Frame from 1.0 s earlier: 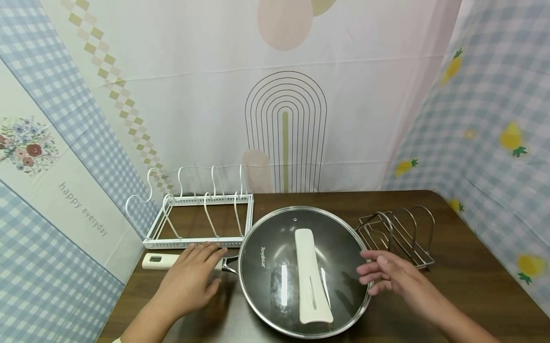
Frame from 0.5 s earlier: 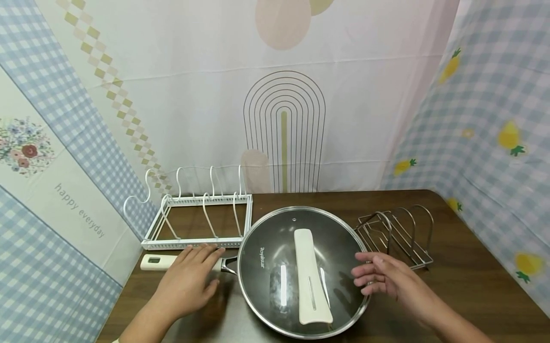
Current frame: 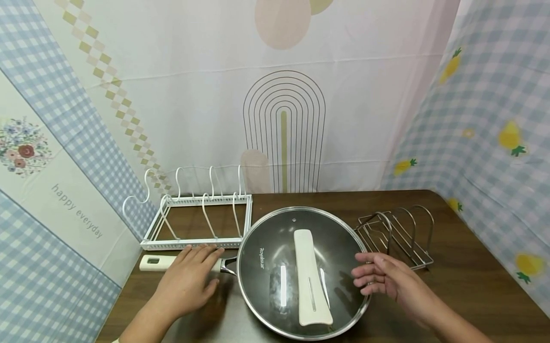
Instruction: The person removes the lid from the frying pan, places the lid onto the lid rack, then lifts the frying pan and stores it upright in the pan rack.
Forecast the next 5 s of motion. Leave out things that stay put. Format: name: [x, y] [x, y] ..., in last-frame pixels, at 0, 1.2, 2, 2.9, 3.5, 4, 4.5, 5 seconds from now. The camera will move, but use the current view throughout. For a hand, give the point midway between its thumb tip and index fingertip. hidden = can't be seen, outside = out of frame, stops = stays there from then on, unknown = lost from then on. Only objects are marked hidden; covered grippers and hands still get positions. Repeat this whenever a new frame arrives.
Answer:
left hand: [222, 264] [219, 263] [211, 264] [208, 264] [205, 267] stops
right hand: [368, 258] [360, 261] [349, 268] [339, 272] [329, 275] [324, 277] [314, 285] [306, 285]

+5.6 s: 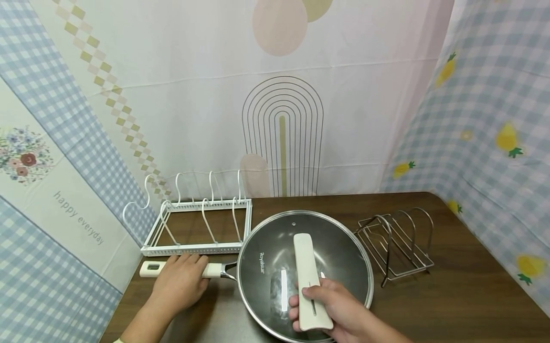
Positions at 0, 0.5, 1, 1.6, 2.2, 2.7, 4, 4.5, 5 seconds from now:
glass pan lid with cream handle: [305, 277] [305, 277] [305, 277] [305, 277] [305, 278] [306, 277] [313, 271] [317, 269] [321, 267]
left hand: [206, 272] [206, 272] [206, 271] [207, 270] [207, 271] [206, 272] [216, 265] [225, 270] [236, 273]
right hand: [301, 289] [299, 289] [298, 288] [298, 282] [297, 284] [298, 283] [305, 283] [307, 283] [309, 280]

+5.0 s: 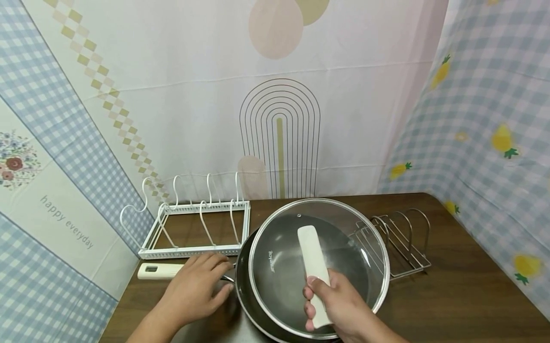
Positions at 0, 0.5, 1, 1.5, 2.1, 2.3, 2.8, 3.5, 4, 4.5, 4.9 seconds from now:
glass pan lid with cream handle: [319, 269] [323, 268] [328, 263] [337, 256] [342, 250] [345, 248] [349, 243] [350, 241] [352, 239] stops
left hand: [234, 275] [247, 284] [256, 287] [257, 288] [259, 289] [258, 290] [259, 289] [259, 290] [260, 290] stops
right hand: [307, 282] [311, 283] [314, 282] [318, 275] [322, 275] [324, 275] [327, 275] [328, 275] [331, 276] stops

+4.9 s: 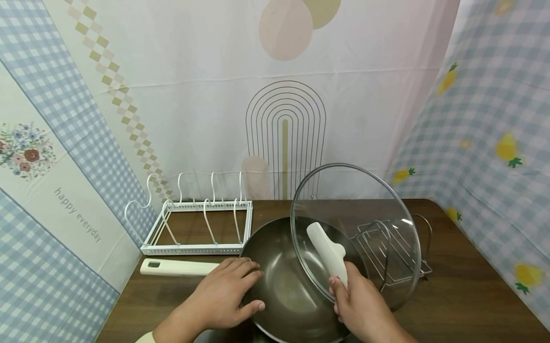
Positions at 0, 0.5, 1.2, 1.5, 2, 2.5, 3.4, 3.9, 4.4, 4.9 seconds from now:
glass pan lid with cream handle: [356, 239] [358, 238] [362, 235] [365, 235] [368, 234] [373, 232] [379, 231] [382, 231] [387, 228] [390, 228]
left hand: [264, 289] [267, 289] [274, 287] [277, 287] [281, 287] [285, 286] [292, 284] [296, 282] [299, 283] [301, 280]
right hand: [335, 279] [337, 278] [340, 276] [343, 276] [344, 276] [347, 271] [352, 269] [354, 269] [357, 266] [360, 266]

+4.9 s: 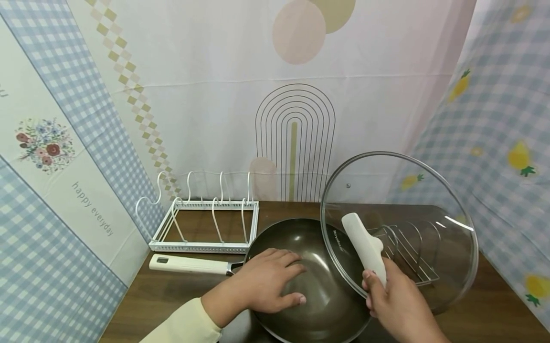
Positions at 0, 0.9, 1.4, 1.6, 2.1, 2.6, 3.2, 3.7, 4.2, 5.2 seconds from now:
glass pan lid with cream handle: [399, 233] [407, 233] [411, 231] [413, 231] [418, 230] [423, 230] [427, 228] [430, 229] [431, 227] [438, 225]
left hand: [307, 283] [316, 283] [318, 284] [318, 284] [322, 283] [326, 283] unknown
right hand: [367, 271] [373, 273] [376, 267] [377, 267] [381, 267] [385, 265] [388, 264] [390, 263] [390, 261] [397, 260]

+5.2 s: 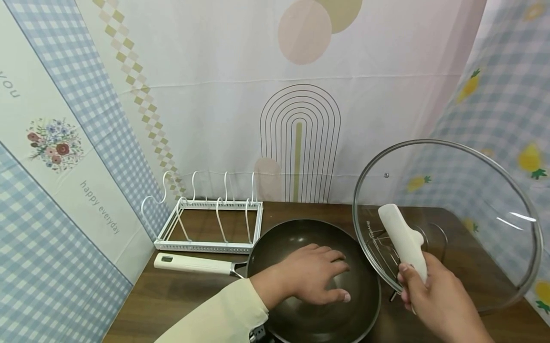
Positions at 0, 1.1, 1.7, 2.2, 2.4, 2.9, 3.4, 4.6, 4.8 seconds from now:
glass pan lid with cream handle: [447, 228] [454, 225] [457, 223] [464, 221] [466, 220] [470, 218] [473, 216] [478, 210] [478, 210]
left hand: [351, 282] [360, 278] [364, 275] [368, 274] [371, 274] [374, 274] [377, 271] [384, 269] [385, 269]
right hand: [404, 263] [409, 263] [413, 259] [419, 259] [420, 258] [423, 257] [425, 256] [431, 250] [432, 250]

